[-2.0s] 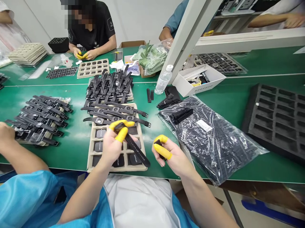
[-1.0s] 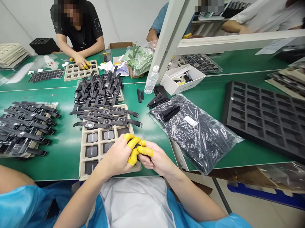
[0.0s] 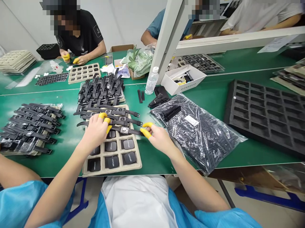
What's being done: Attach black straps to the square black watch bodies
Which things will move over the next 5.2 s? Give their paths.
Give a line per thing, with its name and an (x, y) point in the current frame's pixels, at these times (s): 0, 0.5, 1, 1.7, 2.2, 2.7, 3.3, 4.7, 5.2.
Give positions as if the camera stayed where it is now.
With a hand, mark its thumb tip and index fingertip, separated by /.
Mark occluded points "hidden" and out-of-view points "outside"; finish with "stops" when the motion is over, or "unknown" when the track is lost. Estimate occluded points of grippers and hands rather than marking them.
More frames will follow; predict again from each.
square black watch body: (111, 134) (111, 134) (108, 134) (131, 144) (133, 144) (117, 140) (132, 145) (112, 138) (109, 133)
black watch strap: hidden (173, 116) (166, 138) (132, 150) (131, 145) (127, 141) (136, 150) (117, 139) (115, 135)
left hand: (109, 125)/(108, 124) (107, 139)/(108, 139) (109, 136)/(109, 138) (126, 147)/(138, 137) (133, 150)/(139, 138) (123, 140)/(122, 136) (126, 147)/(139, 137) (95, 139)/(104, 140) (99, 130)/(97, 129)
right hand: (144, 129)/(143, 128) (172, 121)/(170, 118) (176, 123)/(165, 130) (135, 147)/(134, 151) (137, 144)/(138, 150) (136, 148)/(134, 156) (132, 148)/(133, 152) (131, 143)/(131, 147) (128, 135)/(128, 133)

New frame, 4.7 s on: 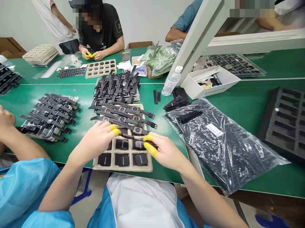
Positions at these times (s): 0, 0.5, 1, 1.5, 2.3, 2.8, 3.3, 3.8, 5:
square black watch body: (126, 136) (122, 130) stops
square black watch body: (108, 131) (108, 131) (108, 131) (107, 132) (146, 145) (146, 146) (126, 132) (146, 144) (146, 149)
black watch strap: (138, 139) (132, 134) stops
black watch strap: hidden hidden (189, 120) (188, 141) (155, 156) (153, 151) (141, 144) (151, 164) hidden
left hand: (109, 134)/(118, 136) (112, 125)/(110, 125) (102, 137)/(104, 136) (110, 137)/(112, 131) (141, 149)/(154, 139) (145, 153)/(155, 143) (127, 132)/(126, 129) (138, 147)/(152, 138) (141, 155)/(149, 145)
right hand: (145, 143)/(145, 147) (141, 134)/(141, 132) (190, 124)/(187, 119) (196, 125)/(181, 130) (152, 149)/(148, 153) (150, 149)/(149, 154) (151, 151)/(151, 160) (145, 149)/(144, 153) (146, 148)/(145, 153)

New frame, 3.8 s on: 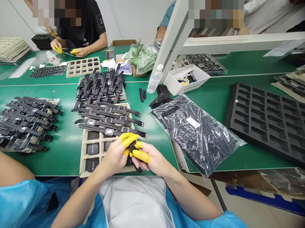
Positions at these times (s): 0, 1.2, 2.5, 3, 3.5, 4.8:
square black watch body: (132, 145) (133, 149) (92, 137) stops
square black watch body: (128, 146) (128, 146) (128, 146) (128, 146) (130, 144) (137, 147)
black watch strap: (138, 165) hidden (103, 138) stops
black watch strap: hidden hidden hidden (167, 112) (177, 119) (145, 155)
left hand: (125, 148)/(138, 137) (129, 156)/(136, 145) (79, 131)/(83, 133) (109, 146)/(112, 142) (127, 154)/(127, 154) (134, 152)/(144, 139)
right hand: (132, 150)/(132, 153) (132, 149)/(132, 153) (110, 137)/(112, 136) (169, 117)/(165, 109) (173, 118)/(178, 115) (142, 149)/(141, 154)

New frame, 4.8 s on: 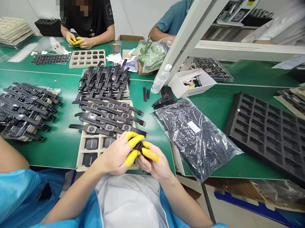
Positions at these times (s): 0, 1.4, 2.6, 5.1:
square black watch body: (138, 146) (137, 144) (135, 146) (128, 142)
black watch strap: (146, 155) (145, 161) (137, 165) (141, 147)
left hand: (134, 150)/(146, 139) (135, 151)/(145, 140) (127, 147)/(143, 137) unknown
right hand: (143, 148)/(141, 153) (143, 142)/(144, 142) (136, 150)/(134, 153) (155, 97)/(167, 96)

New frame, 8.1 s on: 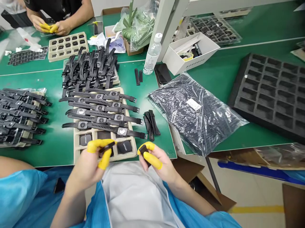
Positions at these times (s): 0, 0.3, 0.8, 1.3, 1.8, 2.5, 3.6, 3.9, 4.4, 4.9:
square black watch body: (107, 148) (130, 153) (128, 155) (124, 157) (107, 149) (128, 159) (101, 137) stops
square black watch body: (85, 139) (85, 139) (85, 139) (85, 139) (85, 139) (85, 139) (85, 139) (85, 139) (86, 140) (112, 149)
black watch strap: (144, 154) (138, 165) (138, 164) (137, 163) (120, 168) (135, 167) (113, 138) (116, 138) stops
black watch strap: hidden hidden hidden hidden hidden hidden hidden hidden (154, 114) (140, 157)
left hand: (109, 150)/(112, 140) (128, 157)/(138, 146) (127, 162)/(135, 146) (127, 165)/(131, 152) (110, 150)/(112, 139) (126, 166)/(134, 148) (87, 136)/(94, 134) (80, 146)/(82, 143) (82, 143)/(81, 145) (111, 153)/(114, 142)
right hand: (144, 153)/(140, 155) (135, 162)/(133, 164) (135, 156)/(134, 161) (134, 162)/(132, 162) (133, 160)/(135, 162) (133, 158)/(132, 162) (123, 141)/(122, 142) (146, 119)/(148, 117) (153, 114)/(155, 114) (140, 151)/(137, 154)

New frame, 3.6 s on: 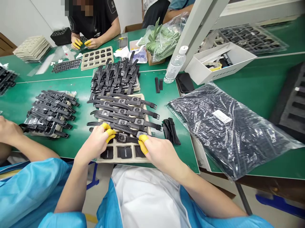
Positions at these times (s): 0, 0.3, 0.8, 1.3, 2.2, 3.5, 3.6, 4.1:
square black watch body: (108, 138) (108, 138) (108, 137) (134, 148) (147, 157) (146, 160) (145, 160) (141, 163)
black watch strap: hidden hidden (175, 121) (163, 161) (154, 165) (148, 168) (146, 172) (148, 166)
left hand: (109, 135)/(115, 134) (102, 142)/(104, 141) (104, 140)/(103, 142) (132, 153)/(137, 142) (143, 164)/(153, 148) (137, 163)/(151, 151) (137, 163)/(151, 151) (143, 174)/(150, 158)
right hand: (143, 144)/(141, 145) (167, 126)/(169, 124) (174, 122)/(176, 122) (165, 154)/(159, 158) (151, 159)/(149, 165) (148, 166)/(146, 171) (149, 165)/(147, 170) (146, 165)/(145, 172)

